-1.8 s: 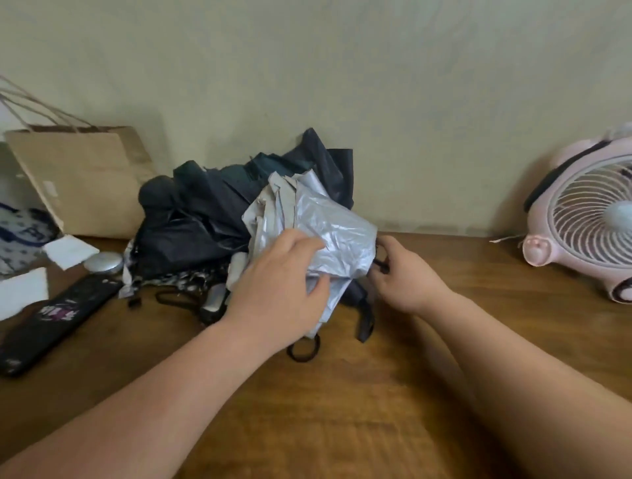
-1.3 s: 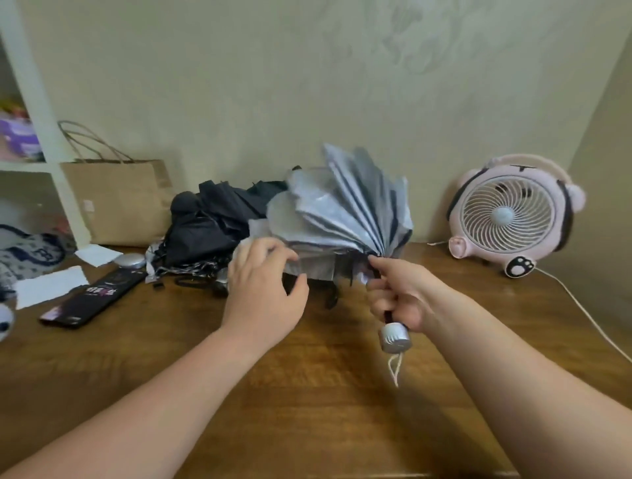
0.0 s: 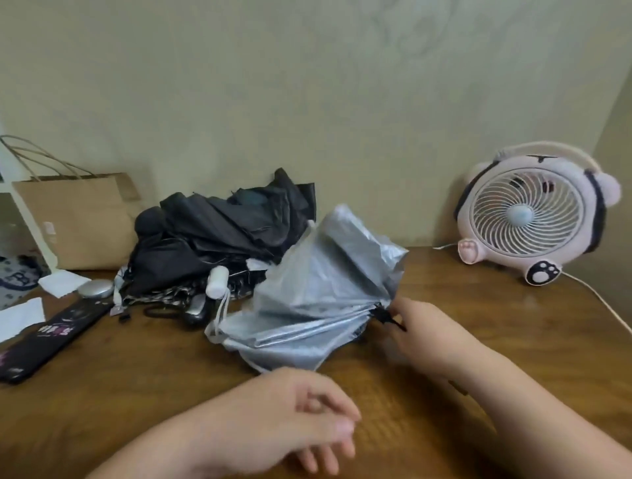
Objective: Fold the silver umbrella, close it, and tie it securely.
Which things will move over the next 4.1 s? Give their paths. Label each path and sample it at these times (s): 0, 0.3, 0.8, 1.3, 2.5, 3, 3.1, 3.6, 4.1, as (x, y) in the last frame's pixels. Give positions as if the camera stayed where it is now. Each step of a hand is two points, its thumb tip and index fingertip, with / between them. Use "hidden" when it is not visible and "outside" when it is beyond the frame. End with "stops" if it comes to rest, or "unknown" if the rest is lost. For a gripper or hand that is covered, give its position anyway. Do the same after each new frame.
silver folding umbrella: (316, 294) (306, 299) (353, 162) (311, 322) (321, 331) (322, 306) (332, 273) (362, 256) (337, 310)
left hand: (359, 424)/(357, 421) (300, 312)/(290, 253) (288, 285)/(296, 269) (230, 265)/(238, 257) (302, 330)/(305, 295) unknown
right hand: (385, 321)/(387, 320) (377, 297)/(377, 287) (426, 210)/(427, 218) (373, 319)/(388, 329) (372, 325)/(375, 324) (402, 294)/(397, 290) (427, 275)/(424, 261) (428, 285)/(427, 282) (399, 325)/(411, 327)

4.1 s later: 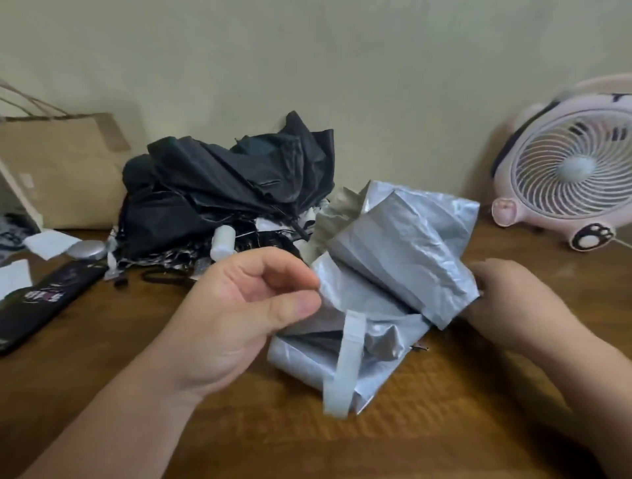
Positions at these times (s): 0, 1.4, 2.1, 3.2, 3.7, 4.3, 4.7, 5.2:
silver folding umbrella: (380, 281) (420, 221) (406, 283) (429, 255) (428, 249) (423, 178) (382, 187) (354, 216)
left hand: (321, 308)/(314, 283) (454, 202)/(452, 200) (374, 347)/(388, 339) (370, 202)/(345, 135) (377, 215)/(351, 177) (446, 213)/(388, 268) (490, 207)/(474, 244) (450, 241)/(450, 256)
right hand: (440, 296)/(456, 299) (454, 195)/(465, 218) (459, 274)/(474, 287) (499, 248)/(503, 277) (518, 218)/(542, 235) (449, 206)/(448, 238) (420, 237)/(427, 271) (409, 257)/(424, 314)

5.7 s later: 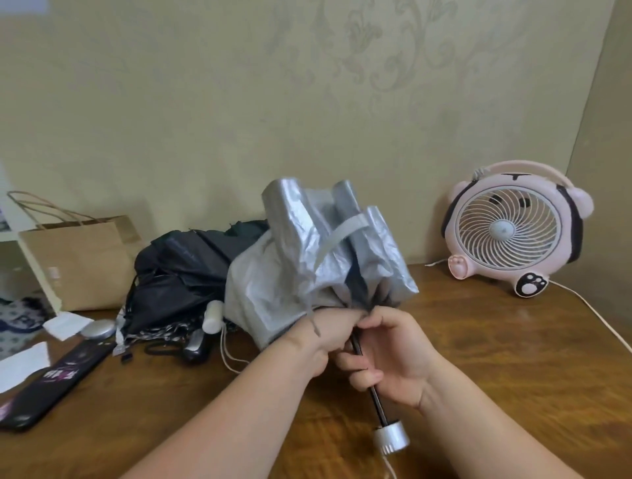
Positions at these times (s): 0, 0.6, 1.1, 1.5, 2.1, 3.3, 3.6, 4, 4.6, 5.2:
silver folding umbrella: (316, 267) (342, 263) (299, 306) (327, 330) (346, 228) (389, 369) (368, 356) (370, 367) (351, 370) (356, 363)
bunch of black folding umbrellas: (197, 277) (197, 277) (197, 277) (197, 277) (197, 277) (226, 275) stops
left hand: (368, 310)/(371, 318) (392, 383)/(364, 323) (314, 253)/(313, 243) (286, 309)/(290, 307) (311, 284)/(314, 275) (304, 354)/(298, 332) (273, 352)/(277, 325) (361, 344)/(347, 333) (287, 282)/(304, 273) (356, 362)/(364, 351)
right hand: (353, 331)/(329, 327) (337, 336)/(353, 331) (332, 361)/(350, 351) (381, 335)/(386, 331) (404, 247)/(402, 243) (437, 369)/(440, 360) (399, 355)/(406, 353) (405, 355)/(415, 357) (414, 347)/(396, 315) (383, 302)/(392, 305)

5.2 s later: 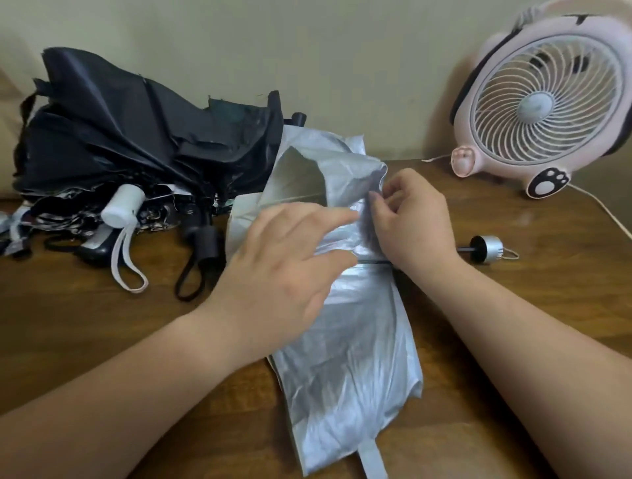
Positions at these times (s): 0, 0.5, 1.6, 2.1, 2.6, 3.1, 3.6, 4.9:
silver folding umbrella: (331, 267) (319, 256) (311, 277) (315, 275) (315, 282) (318, 285) stops
left hand: (330, 265)/(342, 251) (339, 305)/(318, 221) outside/(316, 414) unknown
right hand: (372, 192)/(383, 196) (344, 327)/(326, 223) (400, 383)/(388, 293) (410, 368)/(405, 335) (419, 398)/(402, 381) (388, 419)/(368, 376) (425, 426)/(423, 363) (444, 442)/(426, 435)

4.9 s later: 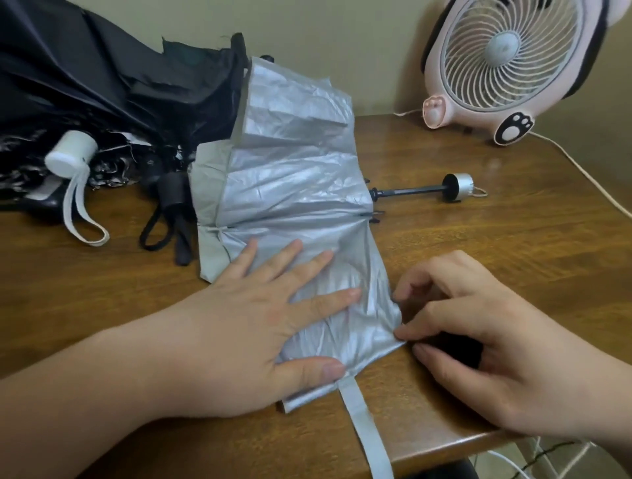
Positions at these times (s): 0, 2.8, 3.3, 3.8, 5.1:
silver folding umbrella: (294, 222) (300, 202) (288, 213) (292, 216) (296, 218)
right hand: (419, 349)/(403, 345) (414, 290)/(407, 210) (384, 284)/(373, 262) (377, 293)/(364, 256) (404, 335)/(377, 326)

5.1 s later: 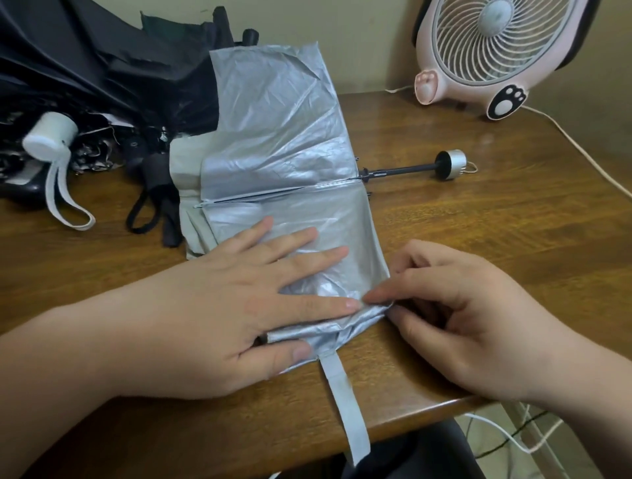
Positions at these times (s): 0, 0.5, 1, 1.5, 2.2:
right hand: (391, 308)/(365, 299) (389, 299)/(366, 286) (397, 319)/(380, 305) (369, 142)/(362, 130) (344, 127)/(328, 134)

